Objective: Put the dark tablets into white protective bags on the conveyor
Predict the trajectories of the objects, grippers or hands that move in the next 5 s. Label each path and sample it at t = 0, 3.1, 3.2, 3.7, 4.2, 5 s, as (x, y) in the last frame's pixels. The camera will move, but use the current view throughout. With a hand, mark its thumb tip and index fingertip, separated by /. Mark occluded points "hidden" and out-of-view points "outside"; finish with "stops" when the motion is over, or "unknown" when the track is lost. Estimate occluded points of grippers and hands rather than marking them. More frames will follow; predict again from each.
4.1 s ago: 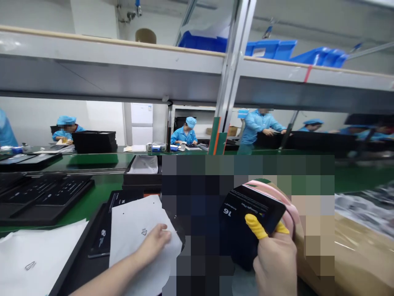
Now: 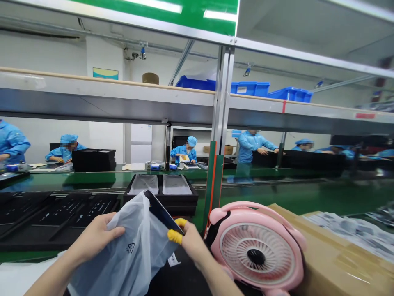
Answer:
white protective bag: (126, 251) (157, 239) (157, 239) (157, 239) (157, 239) hidden
dark tablet: hidden (130, 242) (130, 241) (120, 243) (119, 244) (123, 233)
left hand: (128, 228)/(127, 228) (58, 289)/outside (61, 293)/outside (44, 280)/(46, 287) outside outside
right hand: (171, 228)/(176, 223) (127, 205)/(129, 208) (127, 204)/(129, 207) (116, 220)/(119, 214) (115, 225)/(119, 217) (117, 217)/(122, 216)

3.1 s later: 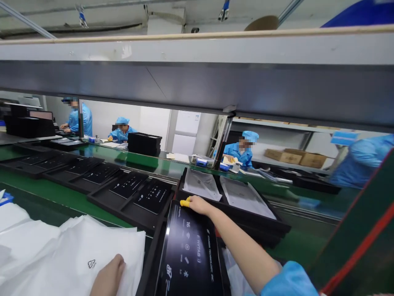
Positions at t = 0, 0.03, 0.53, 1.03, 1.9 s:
dark tablet: (190, 251) (190, 250) (202, 275) (206, 282) (212, 266)
left hand: (121, 266)/(122, 275) (123, 271)/(123, 276) (113, 255)/(113, 261) outside (103, 284)/outside
right hand: (185, 204)/(187, 207) (186, 203)/(187, 206) (194, 235)/(195, 225) (197, 246)/(200, 234) (199, 235)/(205, 236)

